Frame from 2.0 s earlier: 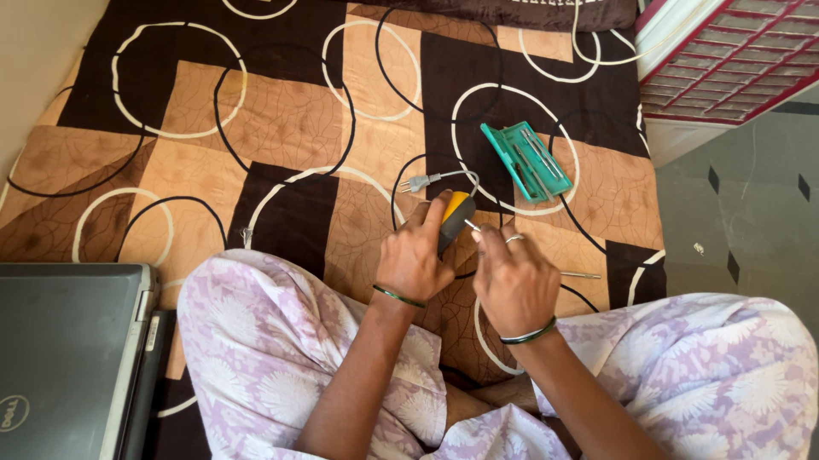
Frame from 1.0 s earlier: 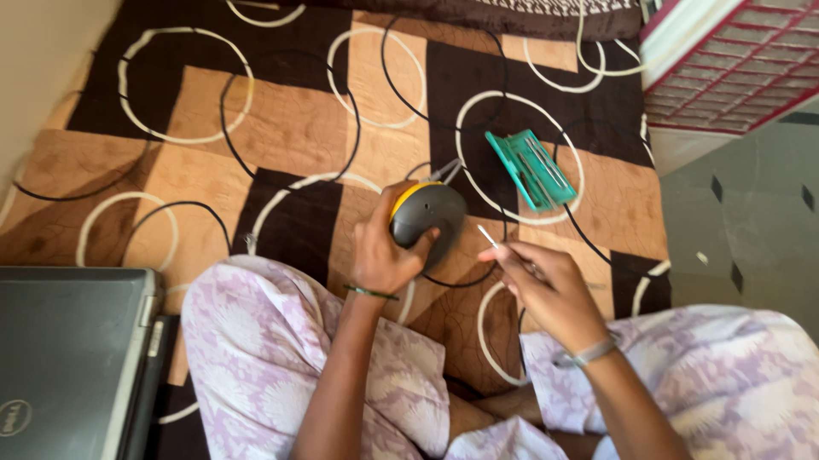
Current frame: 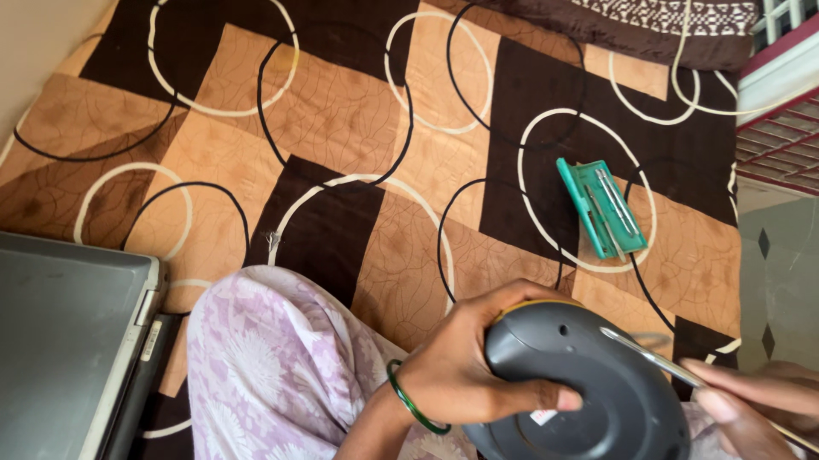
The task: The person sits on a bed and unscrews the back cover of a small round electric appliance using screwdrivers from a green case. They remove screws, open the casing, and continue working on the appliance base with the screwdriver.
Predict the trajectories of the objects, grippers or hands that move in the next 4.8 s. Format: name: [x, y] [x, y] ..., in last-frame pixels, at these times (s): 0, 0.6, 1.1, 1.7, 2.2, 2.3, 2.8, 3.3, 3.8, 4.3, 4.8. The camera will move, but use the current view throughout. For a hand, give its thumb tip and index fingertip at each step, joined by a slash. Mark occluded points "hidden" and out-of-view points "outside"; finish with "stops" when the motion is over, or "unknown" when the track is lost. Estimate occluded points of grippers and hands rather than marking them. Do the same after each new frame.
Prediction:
round grey and yellow appliance: [582, 390] [547, 410] [529, 405] [523, 386] [516, 379] [514, 370] [491, 347] [481, 282] [477, 270] [484, 264] [469, 255]
thin metal screwdriver: [672, 367] [645, 408] [663, 362] [657, 339] [640, 324] [651, 322] outside hidden hidden outside [689, 424]
left hand: [575, 408]/[581, 317] outside/[562, 412] [528, 434]/[558, 377] [537, 381]/[542, 333] [538, 370]/[537, 324] [532, 362]/[532, 316] [505, 335]/[497, 293] [489, 294]/[470, 236] [490, 286]/[467, 226] [487, 281]/[480, 221] [475, 258]/[453, 203]
right hand: [694, 379]/[674, 346] [721, 385]/[679, 351] [735, 376]/[677, 343] [688, 360]/[663, 339] [591, 351]/[604, 338] [573, 350]/[590, 337] [576, 329]/[556, 299] [540, 298]/[534, 266] [514, 285]/[526, 279] [511, 265]/[521, 277] [544, 324]/[541, 296]

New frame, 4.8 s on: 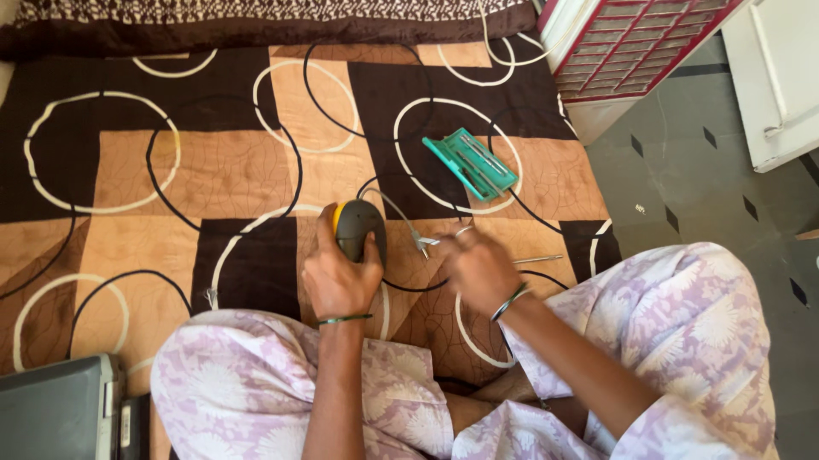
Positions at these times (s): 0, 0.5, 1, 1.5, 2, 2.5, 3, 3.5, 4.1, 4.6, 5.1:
round grey and yellow appliance: [360, 233] [363, 230] [385, 237] [387, 234] [393, 237] [399, 240] [401, 236] [406, 235] stops
thin metal screwdriver: [438, 240] [474, 235] stops
thin metal screwdriver: [532, 259] [490, 249] [428, 235] [418, 226] [417, 234] [435, 249] [421, 235] [430, 240] [446, 258] [434, 251] [443, 283]
left hand: [367, 233]/[328, 198] [373, 238]/[344, 197] [395, 246]/[370, 202] [397, 244]/[371, 200] [403, 248]/[374, 205] [406, 253]/[384, 208] [411, 247]/[383, 205] [411, 252]/[393, 206] [412, 257]/[400, 210] [413, 260]/[403, 211] [411, 258]/[396, 214]
right hand: [456, 269]/[444, 248] [519, 269]/[510, 257] [441, 244]/[434, 228] [450, 237]/[439, 215] [443, 249]/[441, 241] [430, 240]/[441, 261] [429, 246]/[430, 233] [428, 241]/[436, 263] [430, 258]/[433, 249] [428, 256]/[425, 266] [428, 257]/[428, 272]

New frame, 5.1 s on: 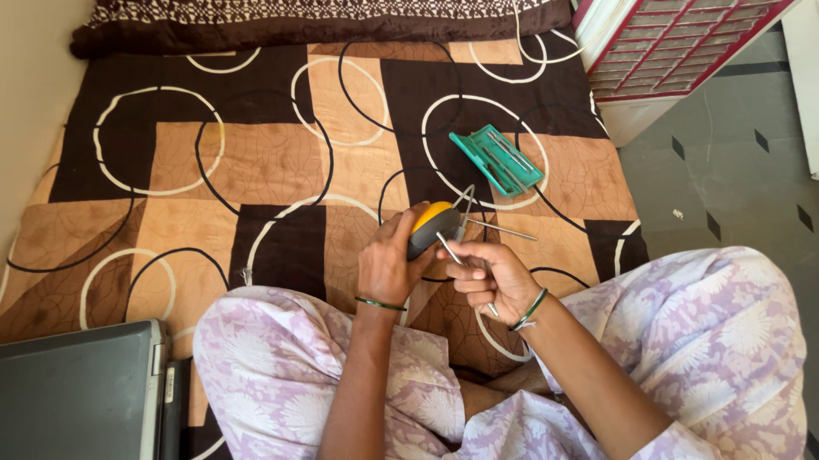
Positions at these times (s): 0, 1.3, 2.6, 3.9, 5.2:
round grey and yellow appliance: [433, 229] [425, 224] [415, 217] stops
thin metal screwdriver: [466, 272] [444, 241] [434, 241] stops
left hand: [436, 245]/[423, 202] [429, 238]/[416, 199] [414, 238]/[405, 196] stops
right hand: [452, 246]/[452, 260] [450, 251]/[450, 239] [434, 246]/[431, 243] [431, 247]/[427, 248] [433, 247]/[421, 258]

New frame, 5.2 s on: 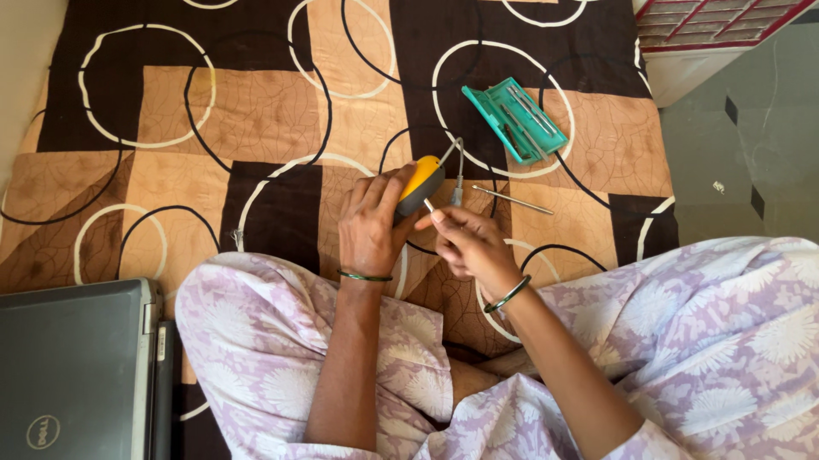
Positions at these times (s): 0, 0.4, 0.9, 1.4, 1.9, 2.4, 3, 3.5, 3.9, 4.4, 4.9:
round grey and yellow appliance: [418, 187] [417, 187] [416, 185] [402, 180] [413, 202] [416, 209] [420, 217] [423, 215] [421, 207] [415, 193] [413, 194]
thin metal screwdriver: [435, 213] [437, 209] [429, 241] [429, 247] [448, 234] [442, 224] [423, 205] [441, 222] [451, 220] [436, 202] [435, 200]
left hand: [421, 207]/[410, 162] [421, 210]/[409, 165] [404, 213]/[405, 170] [411, 193]/[385, 158] [414, 194]/[383, 162] [411, 196]/[390, 170] [418, 207]/[402, 177] [425, 208]/[409, 171] [429, 212]/[409, 167] [421, 206]/[401, 158] [420, 206]/[399, 159]
right hand: [436, 217]/[425, 228] [441, 220]/[443, 215] [428, 220]/[425, 243] [432, 231]/[435, 252] [452, 219]/[435, 235] [448, 214]/[418, 225] [428, 217]/[413, 210] [431, 226]/[432, 214] [441, 225]/[447, 216] [449, 223]/[447, 196] [450, 224]/[447, 207]

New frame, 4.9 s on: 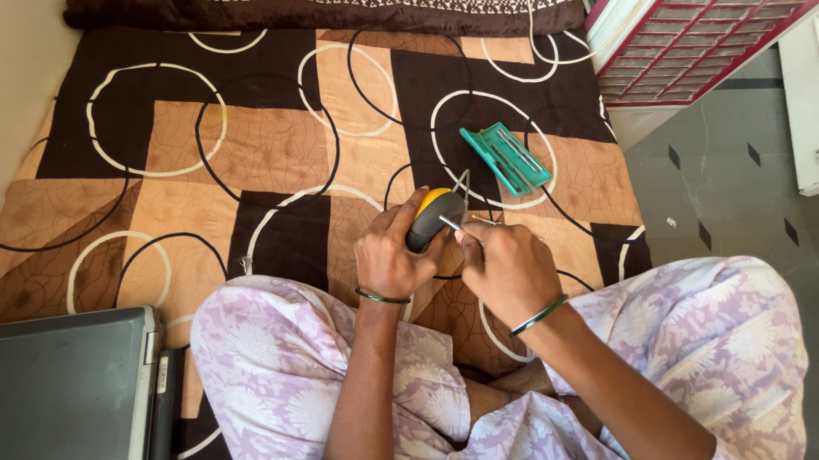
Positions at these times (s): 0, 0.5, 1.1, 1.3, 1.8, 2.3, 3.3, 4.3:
round grey and yellow appliance: [434, 220] [434, 220] [431, 216] [425, 212] [428, 210] [430, 210] [427, 205] [429, 214]
thin metal screwdriver: [454, 226] [462, 232] [473, 226] [456, 196] [455, 200] [463, 219] [460, 203] [471, 226]
left hand: [440, 231]/[423, 187] [444, 231]/[423, 189] [437, 228]/[423, 187] [433, 223]/[411, 185] [436, 222]/[416, 182] [436, 227]/[425, 188] [433, 207]/[414, 189] [417, 209]/[412, 198]
right hand: [470, 248]/[465, 233] [456, 235]/[455, 237] [450, 231]/[455, 230] [452, 218]/[456, 204] [451, 223]/[451, 219] [448, 230]/[448, 253] [454, 226]/[453, 225] [442, 237]/[456, 266]

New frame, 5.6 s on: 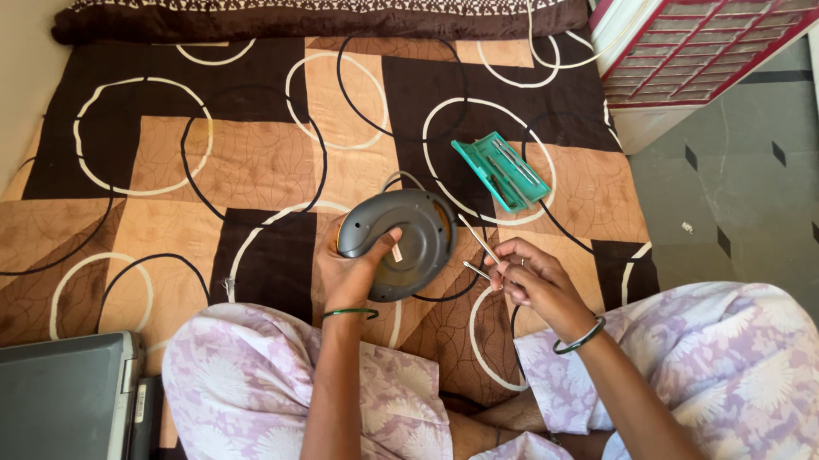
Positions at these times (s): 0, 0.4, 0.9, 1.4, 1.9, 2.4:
round grey and yellow appliance: [397, 244] [404, 237] [407, 238] [409, 241] [408, 272] [408, 277]
thin metal screwdriver: [488, 248] [503, 242] [527, 235] [531, 237] [491, 279] [474, 286]
left hand: [396, 230]/[374, 215] [377, 219]/[378, 217] [379, 222]/[379, 217] [387, 225]/[383, 218] [411, 252]/[400, 240] [421, 263]/[388, 240]
right hand: [502, 268]/[492, 266] [511, 252]/[505, 243] [530, 245]/[529, 227] [533, 244]/[531, 228] [509, 290]/[499, 277] [499, 296]/[501, 297]

